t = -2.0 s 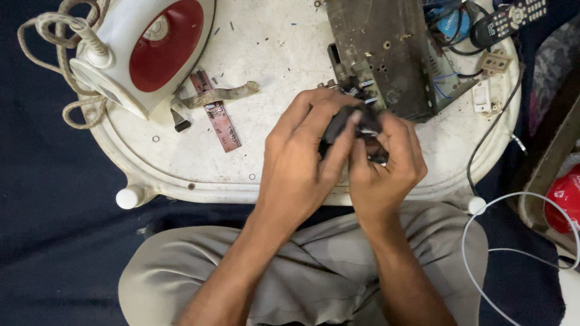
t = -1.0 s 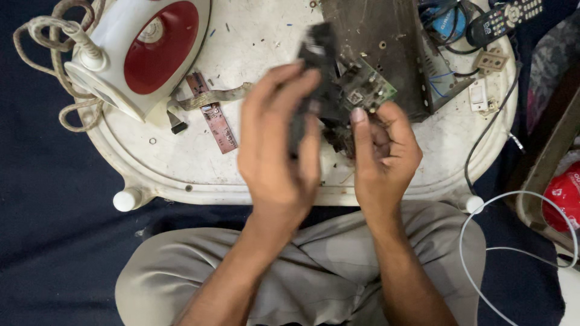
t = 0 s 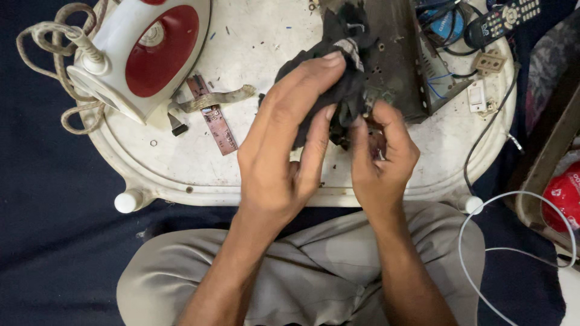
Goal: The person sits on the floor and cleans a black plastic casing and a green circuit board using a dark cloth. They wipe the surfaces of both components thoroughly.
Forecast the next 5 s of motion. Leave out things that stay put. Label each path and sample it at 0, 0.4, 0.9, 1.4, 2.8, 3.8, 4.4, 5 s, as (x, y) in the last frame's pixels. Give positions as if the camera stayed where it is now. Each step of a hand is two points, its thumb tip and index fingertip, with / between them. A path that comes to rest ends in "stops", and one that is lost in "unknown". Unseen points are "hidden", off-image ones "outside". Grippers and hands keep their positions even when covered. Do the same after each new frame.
dark cloth: (326, 81) (312, 106) (308, 115) (304, 117) (259, 96) (269, 113) (269, 114) (288, 109)
green circuit board: (372, 101) (360, 126) (343, 131) (340, 125) (345, 119) (345, 102) (349, 103) (354, 105)
left hand: (329, 111)/(334, 79) (347, 119)/(345, 83) (335, 117)/(330, 94) (313, 106)/(312, 93) (307, 118)/(319, 88) (328, 131)/(338, 104) (333, 137)/(339, 109) (309, 98)/(302, 86)
right hand: (359, 123)/(364, 106) (352, 126)/(358, 107) (343, 126)/(346, 112) (351, 123)/(349, 105) (355, 116)/(359, 93) (357, 117)/(365, 88) (361, 111)/(369, 88) (364, 116)/(373, 86)

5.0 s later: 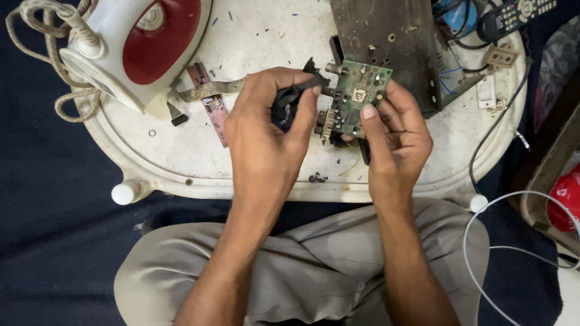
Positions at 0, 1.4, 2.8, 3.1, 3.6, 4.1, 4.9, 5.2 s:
dark cloth: (290, 101) (294, 108) (302, 121) (301, 126) (299, 125) (299, 119) (289, 107) (288, 104)
left hand: (312, 89)/(306, 76) (314, 100)/(319, 76) (324, 119)/(326, 103) (319, 133)/(320, 112) (316, 131)/(315, 110) (320, 119)/(316, 99) (310, 103)/(306, 84) (312, 99)/(306, 79)
right hand: (368, 110)/(379, 78) (374, 112)/(378, 87) (387, 107)/(385, 85) (383, 108)/(382, 89) (380, 108)/(381, 85) (378, 109)/(379, 88) (368, 113)/(376, 96) (373, 112)/(380, 93)

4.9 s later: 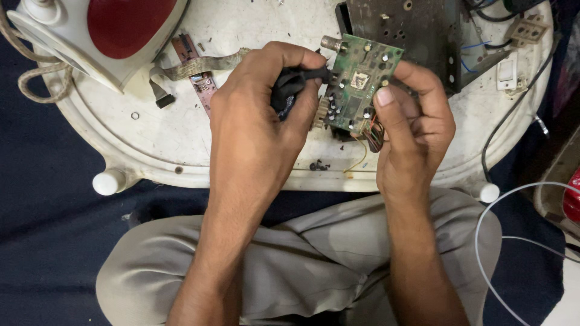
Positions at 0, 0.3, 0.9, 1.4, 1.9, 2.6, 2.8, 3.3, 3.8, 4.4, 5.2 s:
dark cloth: (290, 88) (290, 84) (264, 72) (267, 74) (279, 85) (302, 89) (302, 88) (299, 86) (297, 86) (292, 85) (282, 99)
green circuit board: (360, 83) (364, 79) (382, 66) (395, 57) (396, 55) (393, 56) (393, 56) (389, 54) (388, 55) (375, 67) (318, 104)
left hand: (315, 82)/(312, 59) (318, 78)/(312, 53) (286, 60)/(271, 41) (286, 69)/(265, 41) (304, 77)/(292, 62) (337, 85)/(321, 51) (335, 84)/(321, 51) (331, 84)/(317, 49) (329, 80)/(312, 46) (320, 81)/(305, 46) (332, 98)/(312, 42)
right hand: (382, 95)/(392, 75) (388, 94)/(396, 71) (406, 85)/(418, 61) (413, 83)/(430, 61) (413, 83)/(433, 58) (408, 85)/(427, 58) (408, 86)/(426, 56) (406, 85)/(423, 61) (402, 88)/(430, 55) (385, 104)/(415, 75) (320, 130)/(324, 129)

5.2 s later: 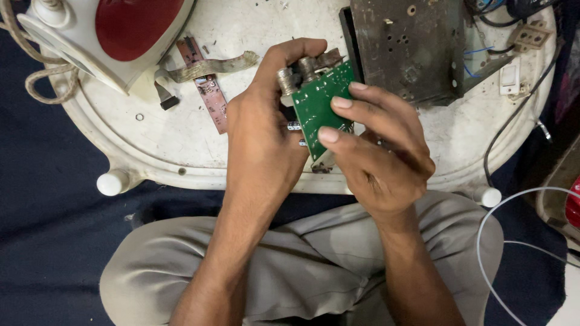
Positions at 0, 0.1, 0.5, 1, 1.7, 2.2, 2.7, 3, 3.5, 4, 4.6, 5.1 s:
dark cloth: (288, 101) (285, 107) (288, 107) (290, 108) (298, 93) (299, 93) (299, 90) (300, 89) (292, 82) stops
green circuit board: (324, 107) (322, 107) (328, 109) (330, 112) (365, 87) (411, 62) (401, 68) (396, 70) (321, 112) stops
left hand: (337, 100)/(319, 45) (339, 104)/(319, 46) (342, 103)/(322, 46) (356, 107)/(335, 49) (331, 94)/(322, 57) (346, 88)/(330, 53) (338, 87)/(325, 55) (335, 86)/(321, 51) (340, 108)/(331, 57) (344, 113)/(340, 59) stops
right hand: (325, 132)/(328, 131) (327, 134)/(340, 125) (333, 139)/(377, 110) (326, 140)/(362, 119) (377, 120)/(394, 104) (424, 96)/(413, 98) (414, 103)/(405, 104) (407, 109)/(403, 101) (318, 147)/(329, 136) (315, 145)/(321, 147) (313, 147)/(326, 132) (314, 143)/(324, 129)

